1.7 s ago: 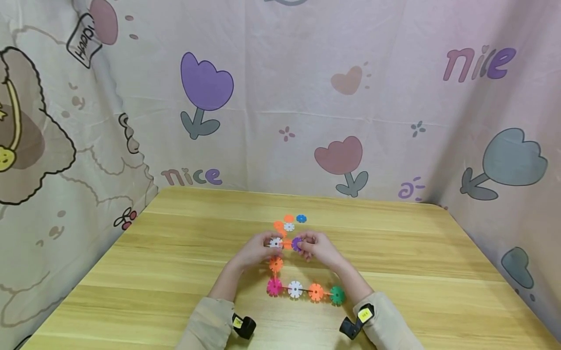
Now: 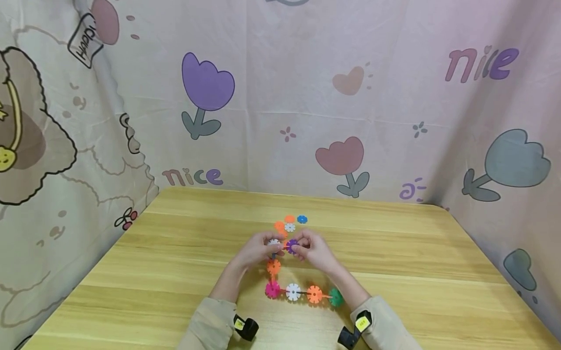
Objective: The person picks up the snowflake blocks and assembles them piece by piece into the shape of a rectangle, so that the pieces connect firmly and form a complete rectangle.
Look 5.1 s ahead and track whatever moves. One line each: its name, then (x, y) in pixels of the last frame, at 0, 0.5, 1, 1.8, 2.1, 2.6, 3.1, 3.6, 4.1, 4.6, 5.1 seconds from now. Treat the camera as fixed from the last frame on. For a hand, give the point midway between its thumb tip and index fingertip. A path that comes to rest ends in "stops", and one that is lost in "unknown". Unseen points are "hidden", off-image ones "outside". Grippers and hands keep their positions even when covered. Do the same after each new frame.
multicolored snowflake block frame: (273, 266) (273, 267) (260, 266) (256, 266) (257, 267) (257, 266) (258, 267) stops
purple snowflake block: (293, 246) (292, 246) (279, 244) (276, 245) (277, 245) (277, 245) (279, 246) stops
orange snowflake block: hidden hidden (289, 244) (288, 243) (291, 244) (301, 245) (303, 243) (295, 247) stops
left hand: (278, 244) (279, 245) (268, 245) (264, 244) (265, 244) (266, 246) (269, 246) (269, 248) (268, 248) (268, 247) (272, 250)
right hand: (287, 248) (286, 248) (295, 236) (281, 245) (284, 248) (294, 247) (296, 245) (289, 251) (288, 254) (284, 251) (284, 254)

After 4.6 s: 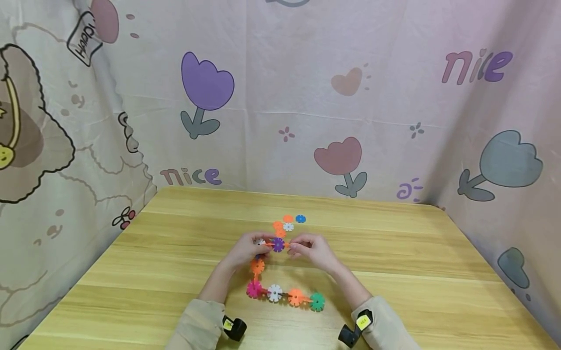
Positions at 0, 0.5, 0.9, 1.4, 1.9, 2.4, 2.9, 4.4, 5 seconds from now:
right hand: (284, 250) (283, 253) (283, 253) (283, 253) (283, 252) (282, 250) (282, 250) (296, 217) (297, 223)

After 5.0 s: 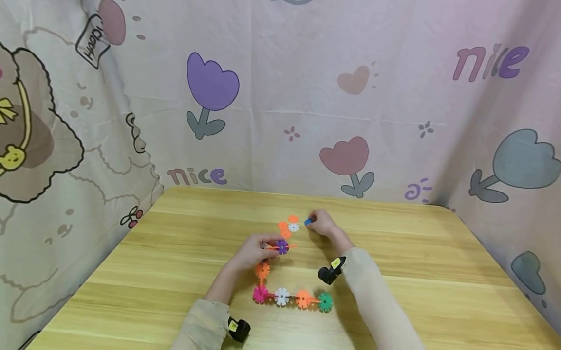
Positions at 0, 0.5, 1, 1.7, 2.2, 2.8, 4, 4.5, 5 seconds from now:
blue snowflake block: (308, 222) (313, 231) (314, 239) (308, 244) (305, 247) (302, 249) (300, 248) stops
right hand: (302, 224) (307, 235) (307, 243) (300, 248) (297, 249) (295, 253) (293, 252) (293, 251) (297, 249)

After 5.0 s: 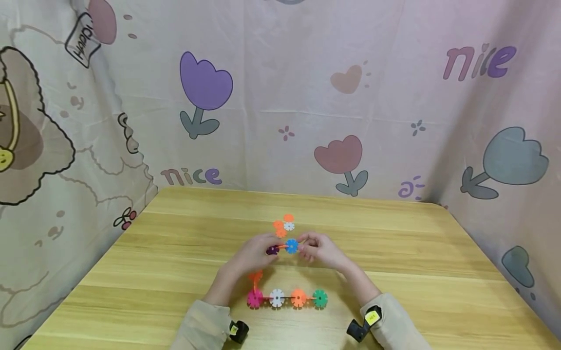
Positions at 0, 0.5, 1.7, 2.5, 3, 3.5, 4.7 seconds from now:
orange snowflake block: (282, 247) (281, 246) (272, 244) stops
blue snowflake block: (292, 246) (291, 245) (281, 243) stops
white snowflake block: (289, 226) (289, 226) (289, 226) (296, 237) (295, 242) (293, 242) (290, 244)
left hand: (277, 254) (276, 251) (267, 248) (267, 248) (268, 249) (268, 249) (275, 250)
right hand: (292, 248) (298, 243) (284, 228) (290, 236) (289, 241) (290, 243) (285, 247)

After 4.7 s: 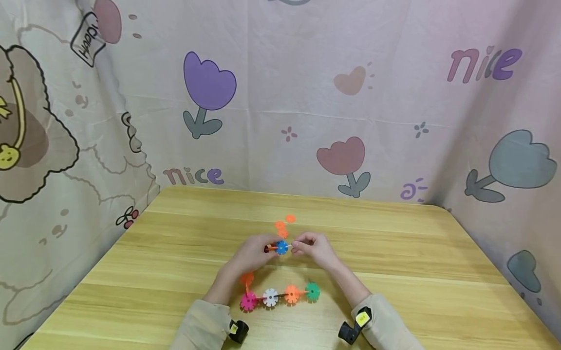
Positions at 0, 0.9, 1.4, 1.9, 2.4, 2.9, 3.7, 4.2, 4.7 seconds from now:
multicolored snowflake block frame: (247, 279) (247, 279) (248, 279) (246, 280) (244, 281) (238, 279) (231, 278) stops
purple snowflake block: (267, 249) (268, 249) (269, 248) (271, 249) (270, 249) (263, 247) (256, 245) stops
orange snowflake block: (273, 248) (273, 248) (272, 248) (273, 249) (271, 248) (265, 247) (258, 244) stops
blue snowflake block: (281, 247) (282, 247) (281, 246) (280, 248) (278, 247) (272, 246) (265, 243) stops
white snowflake block: (292, 245) (291, 245) (290, 245) (289, 246) (289, 247) (281, 244) (274, 242) stops
orange snowflake block: (282, 233) (282, 233) (282, 233) (282, 233) (282, 233) (282, 233) (284, 232) (291, 234) (296, 242)
left hand: (277, 251) (277, 251) (277, 251) (277, 251) (276, 252) (269, 248) (261, 247) stops
right hand: (287, 247) (286, 248) (285, 248) (284, 249) (290, 243) (291, 231) (277, 234) (286, 237) (290, 245)

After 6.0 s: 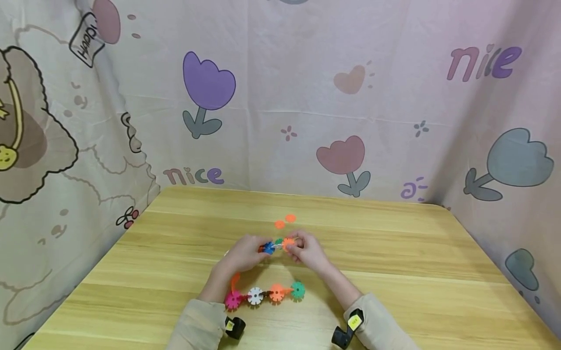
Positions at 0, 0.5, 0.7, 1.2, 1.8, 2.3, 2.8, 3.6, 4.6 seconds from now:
multicolored snowflake block frame: (235, 280) (235, 281) (235, 280) (235, 281) (236, 280) (241, 289) (259, 311) (280, 322) (276, 319)
purple snowflake block: (261, 249) (262, 250) (263, 249) (263, 250) (262, 250) (265, 253) (260, 275) (265, 288) (261, 288)
orange snowflake block: (263, 248) (264, 249) (264, 249) (264, 249) (265, 250) (267, 253) (267, 267) (269, 277) (263, 276)
blue snowflake block: (269, 248) (270, 249) (270, 249) (270, 249) (271, 249) (273, 251) (274, 262) (272, 266) (266, 265)
white snowflake block: (278, 246) (279, 246) (278, 247) (278, 247) (279, 247) (281, 247) (280, 253) (275, 257) (268, 257)
orange snowflake block: (288, 243) (288, 244) (289, 244) (288, 244) (289, 243) (289, 244) (285, 244) (277, 247) (270, 247)

